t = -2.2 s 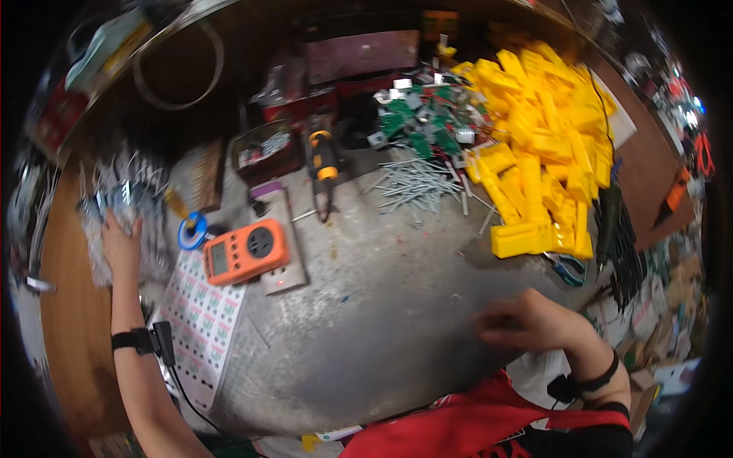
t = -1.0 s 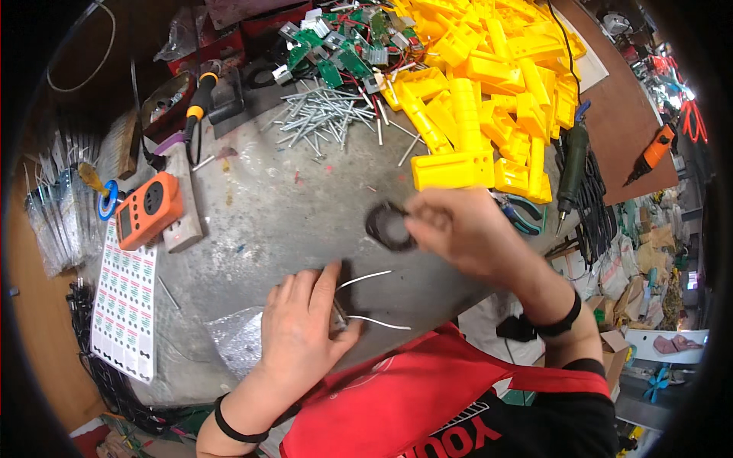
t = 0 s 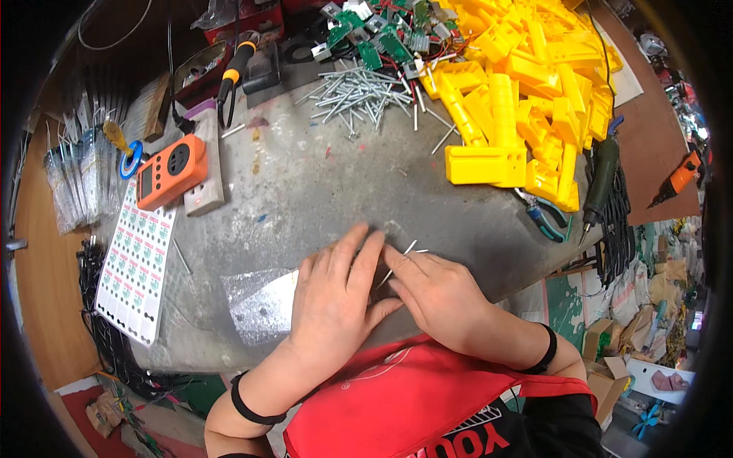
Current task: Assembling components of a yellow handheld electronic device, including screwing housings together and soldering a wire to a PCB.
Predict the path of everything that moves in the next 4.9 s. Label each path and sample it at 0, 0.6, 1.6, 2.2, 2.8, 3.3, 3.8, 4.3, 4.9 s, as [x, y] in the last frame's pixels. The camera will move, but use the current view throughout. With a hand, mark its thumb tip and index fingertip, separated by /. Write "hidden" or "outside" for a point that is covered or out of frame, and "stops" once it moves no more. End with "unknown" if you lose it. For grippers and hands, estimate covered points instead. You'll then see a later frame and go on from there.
bubble-wrapped metal heating plate with white leads: [286, 302] [288, 307] [288, 307] [288, 307] [288, 307] [288, 307] [278, 308] [271, 308] [279, 302]
black ring gasket: hidden hidden [347, 289] [347, 289] hidden hidden hidden [363, 284] hidden
yellow plastic housing half: [493, 155] [489, 156] [236, 285] [263, 234] [280, 247] [287, 256] [322, 259] [392, 255] [374, 254]
pair of long silver screws: hidden hidden hidden [375, 202] [330, 257] [295, 262] [305, 320] [360, 268] [379, 287]
left hand: [387, 305]/[379, 237] [372, 333]/[361, 248] [260, 334]/[261, 234] [293, 290]/[269, 228] [303, 287]/[270, 237] [318, 291]/[284, 239] [361, 342]/[349, 250] [369, 321]/[347, 256] [366, 324]/[410, 277]
right hand: [391, 296]/[384, 263] [493, 188]/[490, 142] [443, 130]/[442, 110] [371, 201]/[368, 164] [335, 245]/[324, 213] [312, 247]/[313, 197] [410, 256]/[366, 219] [433, 279]/[429, 256] [419, 282]/[411, 256]

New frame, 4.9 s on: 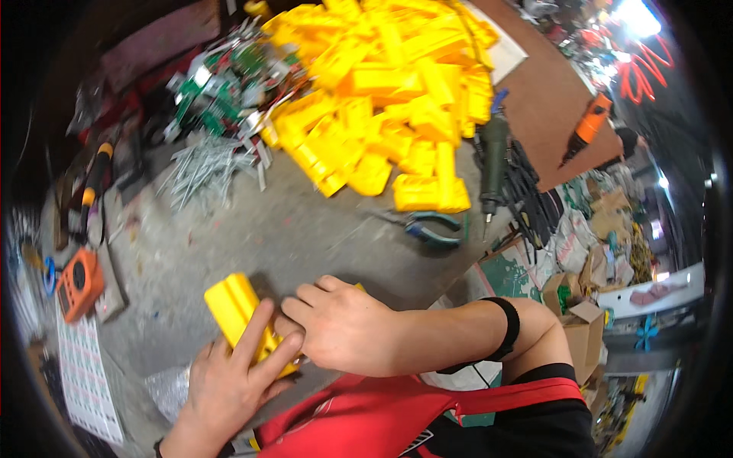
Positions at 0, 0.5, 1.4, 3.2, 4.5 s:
bubble-wrapped metal heating plate with white leads: [183, 389] [183, 389] [183, 389] [183, 389] [173, 406]
yellow plastic housing half: [258, 326] [266, 337] [267, 333] [253, 342] [260, 338]
pair of long silver screws: [276, 354] [295, 365] [303, 355] [292, 362] hidden
dark green electric screwdriver: [494, 160] [502, 144] [385, 254] [356, 252] [408, 273]
left hand: [281, 387]/[297, 340] [280, 389]/[273, 342] [286, 373]/[275, 319] [279, 384]/[244, 318] [267, 387]/[226, 346]
right hand: [312, 339]/[297, 316] [490, 171]/[512, 154] [449, 191]/[411, 181] [399, 183]/[370, 190] [460, 228]/[429, 228]

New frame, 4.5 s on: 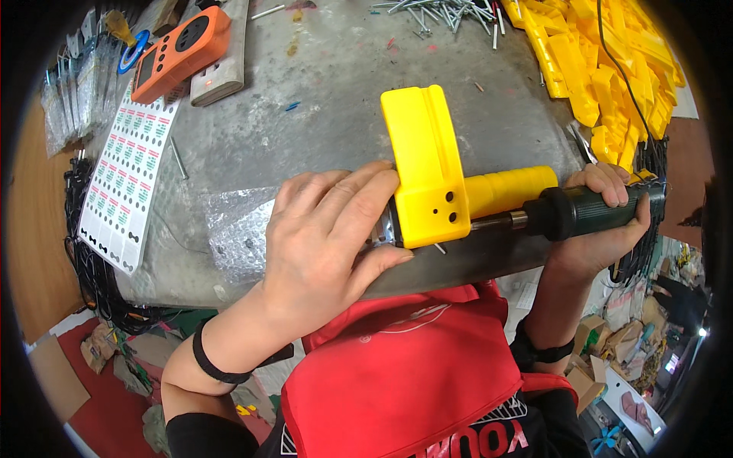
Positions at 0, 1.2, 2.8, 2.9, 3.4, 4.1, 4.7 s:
bubble-wrapped metal heating plate with white leads: [269, 232] [266, 237] [243, 247] [236, 246] [245, 241] [231, 237] [270, 242]
black ring gasket: [395, 222] [385, 243] [348, 235] [345, 236] [339, 226] [333, 215] hidden
yellow plastic housing half: [441, 189] [441, 223] [408, 223] [407, 219] [404, 210] [391, 208] [398, 215]
dark green electric screwdriver: [590, 211] [652, 180] [660, 171] stops
green circuit board with red and black wires: hidden hidden [575, 161] [569, 167] [562, 191] [501, 186] [483, 191]
left hand: [400, 255]/[392, 178] [343, 283]/[358, 190] [359, 275]/[347, 193] [359, 278]/[345, 199] [365, 245]/[352, 234] [367, 228]/[339, 161] [381, 204]/[379, 196]
right hand: [645, 202]/[628, 183] [643, 192]/[653, 171] [571, 203]/[581, 120] [563, 217]/[586, 132] [533, 230]/[536, 188] [496, 239]/[487, 188] [490, 244]/[487, 210]

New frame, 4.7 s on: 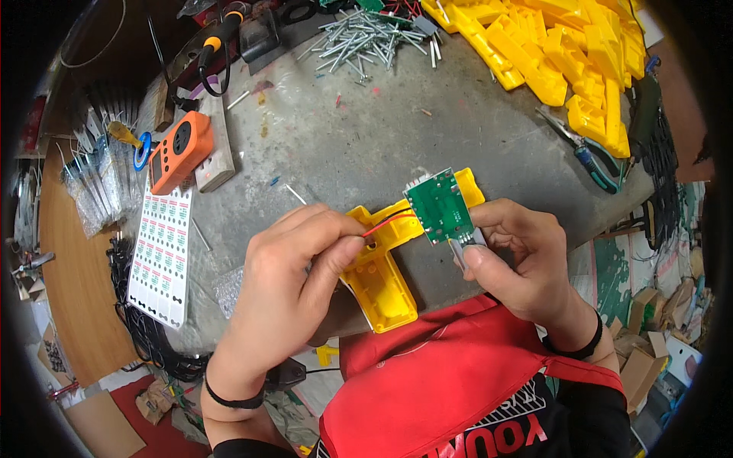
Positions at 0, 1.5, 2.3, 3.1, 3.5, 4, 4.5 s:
green circuit board with red and black wires: [441, 211] [424, 215] [403, 224] [384, 229] [388, 237] stops
black and orange soldering iron: [212, 45] [212, 45] [212, 45] [212, 45] [212, 45] [311, 44] [493, 101]
left hand: [349, 246]/[349, 239] [342, 235]/[348, 222] [331, 249]/[335, 235] [355, 309]/[362, 294] [356, 313]/[362, 298] [394, 280]/[389, 268] [375, 277]/[382, 257]
right hand: [465, 258]/[455, 227] [450, 257]/[446, 236] [441, 264]/[422, 204] [430, 265]/[413, 188] [479, 218]/[457, 141] [251, 9]/outside [511, 40]/[473, 43]

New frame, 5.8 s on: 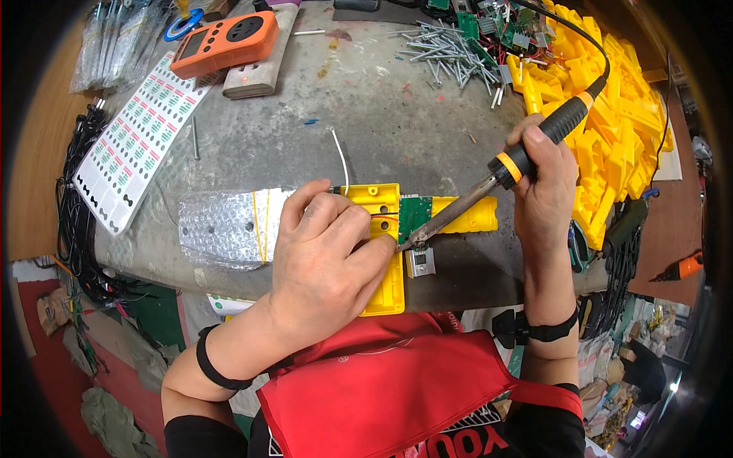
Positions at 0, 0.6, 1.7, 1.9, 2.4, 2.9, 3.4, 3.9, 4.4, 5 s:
black and orange soldering iron: [510, 167] [500, 163] [515, 164] [516, 164] [523, 166] [531, 161] [522, 164] [515, 161] [512, 162] [573, 54]
left hand: [376, 255]/[385, 248] [376, 255]/[385, 248] [373, 256]/[386, 248] [372, 256]/[384, 246] [378, 257]/[386, 247] [366, 171]/[351, 155] [383, 240]/[388, 229] [385, 238]/[390, 227] [385, 241]/[390, 230] [388, 248]/[390, 236]
right hand: [530, 125]/[512, 139] [515, 117]/[500, 135] [533, 122]/[514, 132] [534, 122]/[515, 133] [540, 126]/[525, 135] [552, 119]/[532, 130] [545, 127]/[529, 136] [533, 120]/[518, 134] [533, 119]/[514, 132] [603, 38]/[579, 36]

